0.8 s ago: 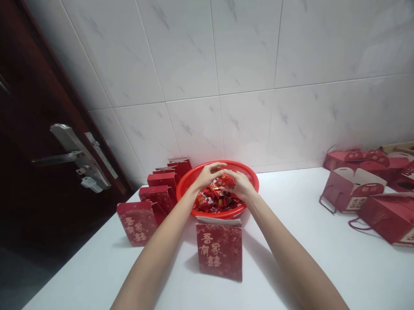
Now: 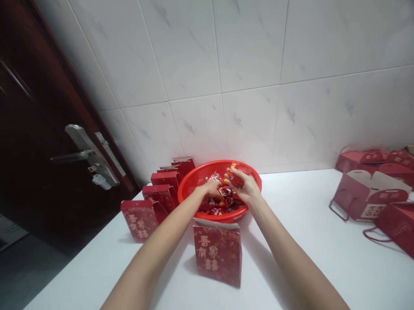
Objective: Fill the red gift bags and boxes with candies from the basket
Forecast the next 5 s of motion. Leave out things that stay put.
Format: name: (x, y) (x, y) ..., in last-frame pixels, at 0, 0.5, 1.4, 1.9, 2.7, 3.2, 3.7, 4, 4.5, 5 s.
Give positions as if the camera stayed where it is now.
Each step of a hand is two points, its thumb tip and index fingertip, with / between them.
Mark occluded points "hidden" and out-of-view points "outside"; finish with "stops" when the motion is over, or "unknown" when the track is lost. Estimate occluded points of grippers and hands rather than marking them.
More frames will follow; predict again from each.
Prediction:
left hand: (223, 201)/(227, 190) (217, 193)/(223, 187) (220, 184)/(221, 176) (225, 177)/(225, 168) (216, 191)/(225, 187) (211, 188)/(223, 186) (217, 195)/(225, 196) (215, 204)/(225, 204) (224, 177)/(224, 176) (202, 189)/(199, 174)
right hand: (231, 169)/(235, 168) (237, 168)/(237, 167) (236, 167)/(240, 169) (234, 169)/(235, 168) (237, 169)/(241, 170) (237, 169)/(241, 169) (237, 169)/(241, 169) (237, 169)/(242, 169) (237, 168)/(241, 168) (224, 166)/(219, 165)

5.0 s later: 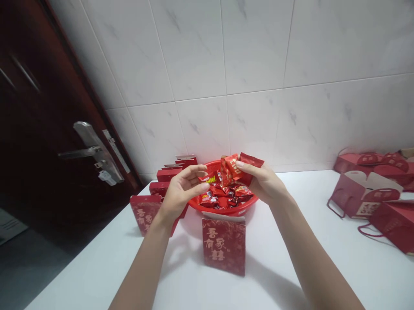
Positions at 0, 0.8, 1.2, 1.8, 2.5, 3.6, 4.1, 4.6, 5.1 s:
red paper gift bag with gold characters: (224, 245) (224, 245) (230, 243) (237, 247) (237, 249) (237, 249) (238, 251) (237, 250) (240, 248)
handful of red wrapped candies: (237, 170) (247, 185) (248, 192) (245, 208) (242, 218) (240, 216) (236, 226) hidden hidden
left hand: (212, 184)/(208, 170) (215, 208)/(213, 209) (224, 216)/(211, 231) (233, 255)/(234, 218) (234, 256)/(237, 216) (233, 254)/(234, 211) (234, 255)/(237, 218) (236, 246)/(236, 228) (236, 230)/(240, 230)
right hand: (234, 163)/(229, 162) (242, 180)/(240, 177) (246, 188)/(248, 185) (240, 207)/(245, 205) (234, 225)/(238, 232) (236, 233)/(233, 220) (244, 238)/(250, 233) (244, 233)/(242, 215) (252, 236)/(247, 224)

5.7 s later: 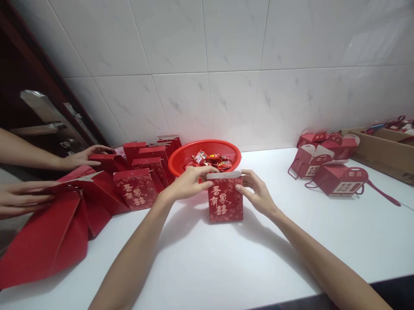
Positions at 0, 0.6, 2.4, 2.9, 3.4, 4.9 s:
red paper gift bag with gold characters: (225, 198) (227, 203) (369, 201) (365, 191) (365, 191) hidden
red paper gift bag with gold characters: (136, 189) (136, 189) (136, 189) (136, 189) (136, 189) (204, 193)
left hand: (213, 183)/(220, 176) (217, 183)/(224, 178) (223, 190)/(226, 189) (222, 190)/(226, 190) (210, 183)/(214, 181) (200, 177)/(206, 180)
right hand: (235, 185)/(235, 176) (237, 184)/(238, 175) (389, 183)/(401, 185) (366, 205)/(380, 204) (336, 201)/(344, 201) (212, 186)/(205, 174)

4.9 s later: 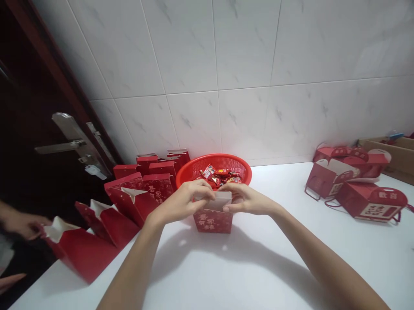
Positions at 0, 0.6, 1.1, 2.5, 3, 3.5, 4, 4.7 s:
red paper gift bag with gold characters: (213, 215) (225, 233) stops
left hand: (210, 200)/(216, 204) (223, 217)/(232, 215) (217, 181)/(219, 182) (233, 162)/(235, 162) (233, 163)/(231, 168) (227, 157)/(226, 163) (216, 173)/(219, 171) (228, 188)/(232, 184)
right hand: (223, 211)/(215, 196) (238, 216)/(227, 208) (238, 179)/(234, 178) (241, 167)/(243, 168) (237, 170)/(243, 170) (237, 175)/(242, 166) (238, 177)/(240, 168) (237, 179)/(235, 171)

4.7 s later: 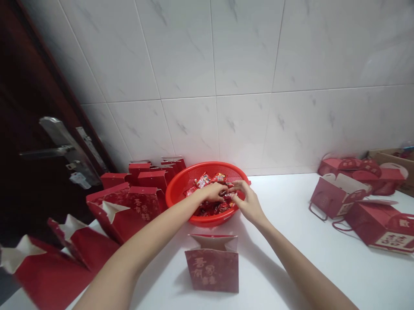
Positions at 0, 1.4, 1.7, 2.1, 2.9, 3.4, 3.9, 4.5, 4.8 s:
handful of red wrapped candies: hidden (221, 177) (221, 179) (221, 178) (220, 179) (220, 181) (218, 182) (212, 185) (212, 186)
left hand: (224, 201)/(228, 196) (218, 207)/(217, 205) (217, 212)/(224, 204) (202, 198)/(201, 195) (205, 196)/(202, 196) (202, 209)/(194, 211) (205, 215)/(208, 210) (213, 192)/(215, 183) (210, 194)/(214, 179)
right hand: (233, 194)/(232, 185) (224, 178)/(224, 176) (224, 179)/(224, 177) (223, 179)/(223, 177) (222, 179)/(223, 179) (222, 180)/(222, 179) (221, 181)/(221, 180) (211, 184)/(212, 185) (213, 189)/(213, 183)

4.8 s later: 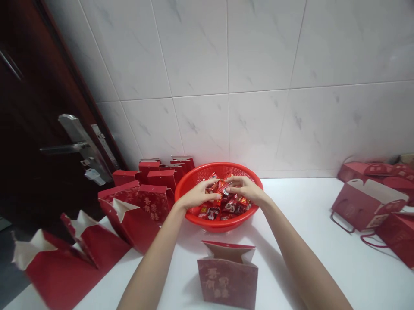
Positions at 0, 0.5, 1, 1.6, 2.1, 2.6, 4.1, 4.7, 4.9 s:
handful of red wrapped candies: (223, 187) (224, 185) (223, 184) (227, 184) (231, 181) (231, 183) (228, 183) stops
left hand: (222, 195)/(225, 180) (216, 185)/(221, 178) (218, 189)/(220, 177) (211, 207)/(220, 203) (209, 221)/(222, 207) (216, 220)/(219, 216) (218, 186)/(220, 183) (227, 191)/(226, 186) (228, 190)/(225, 186)
right hand: (224, 191)/(224, 185) (226, 192)/(229, 190) (223, 194)/(228, 196) (231, 189)/(237, 189) (229, 182)/(233, 183) (231, 187)/(232, 187) (229, 181)/(229, 184) (227, 182)/(228, 186) (226, 181)/(225, 183)

